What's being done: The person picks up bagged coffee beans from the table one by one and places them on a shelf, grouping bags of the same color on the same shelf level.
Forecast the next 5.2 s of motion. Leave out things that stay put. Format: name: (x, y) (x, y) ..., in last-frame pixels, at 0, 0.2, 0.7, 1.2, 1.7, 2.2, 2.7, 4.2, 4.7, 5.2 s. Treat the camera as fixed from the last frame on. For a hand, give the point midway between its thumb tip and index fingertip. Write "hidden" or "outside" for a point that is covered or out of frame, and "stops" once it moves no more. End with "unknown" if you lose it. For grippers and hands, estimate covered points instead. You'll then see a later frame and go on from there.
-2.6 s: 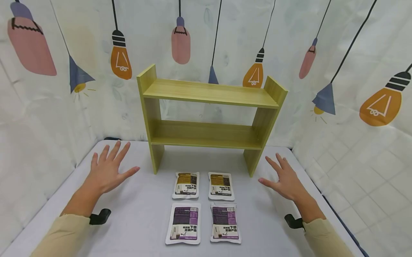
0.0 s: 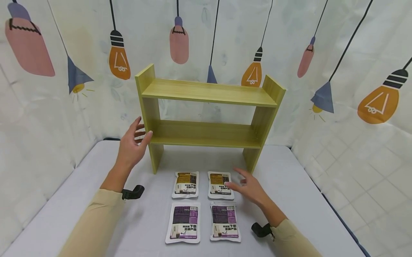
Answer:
yellow and white coffee bean bag: (220, 186) (220, 186) (220, 186) (220, 186) (220, 186) (220, 186) (219, 185) (223, 184) (225, 180) (226, 176)
right hand: (224, 178) (222, 178) (217, 179) (215, 182) (214, 183) (212, 184) (212, 184) (215, 183) (219, 178) (221, 173)

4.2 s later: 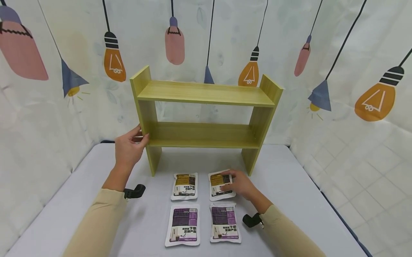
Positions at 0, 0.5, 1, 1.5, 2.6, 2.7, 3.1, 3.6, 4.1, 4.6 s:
yellow and white coffee bean bag: (221, 185) (224, 181) (224, 176) (225, 174) (234, 161) (235, 160) (238, 154) (241, 146) (242, 137) (242, 128)
right hand: (214, 184) (218, 179) (220, 174) (221, 171) (231, 157) (232, 156) (235, 150) (238, 141) (239, 132) (240, 122)

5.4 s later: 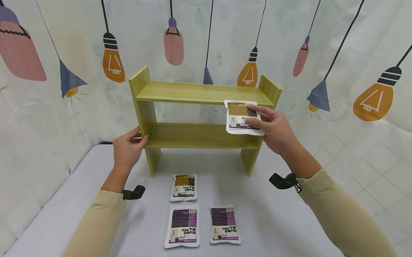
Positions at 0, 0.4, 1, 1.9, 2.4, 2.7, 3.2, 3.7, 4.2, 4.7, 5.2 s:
yellow and white coffee bean bag: (243, 117) (243, 113) (243, 109) (243, 104) (241, 100) (240, 98) (239, 97) (238, 95) stops
right hand: (242, 110) (242, 108) (242, 107) (240, 104) (240, 100) (240, 99) stops

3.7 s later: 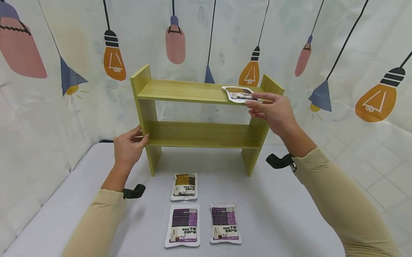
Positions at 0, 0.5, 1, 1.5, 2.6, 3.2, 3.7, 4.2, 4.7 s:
right hand: (244, 96) (243, 95) (242, 96) (241, 96) (241, 104) (235, 120) (224, 134) (214, 147) (203, 157)

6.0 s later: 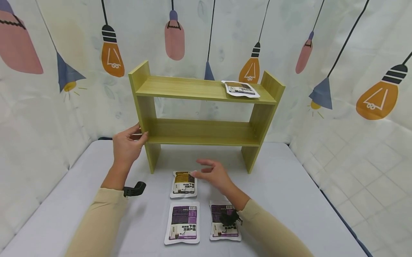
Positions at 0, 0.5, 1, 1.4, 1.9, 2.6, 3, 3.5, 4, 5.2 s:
right hand: (187, 169) (181, 174) (181, 177) (179, 180) (177, 180) (175, 181) (175, 180) (175, 180) (175, 179) (175, 175)

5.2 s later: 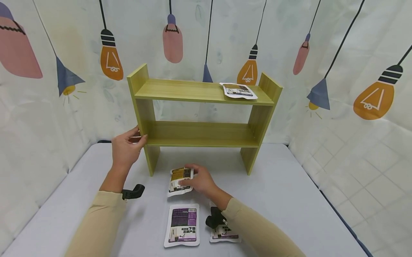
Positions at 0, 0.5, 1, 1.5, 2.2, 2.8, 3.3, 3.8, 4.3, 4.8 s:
yellow and white coffee bean bag: (181, 181) (182, 179) (182, 177) (184, 175) (190, 168) (192, 163) (193, 158) (194, 155) (195, 152) (196, 147)
right hand: (175, 176) (176, 174) (176, 172) (179, 170) (186, 163) (189, 157) (190, 153) (192, 149) (194, 146) (194, 141)

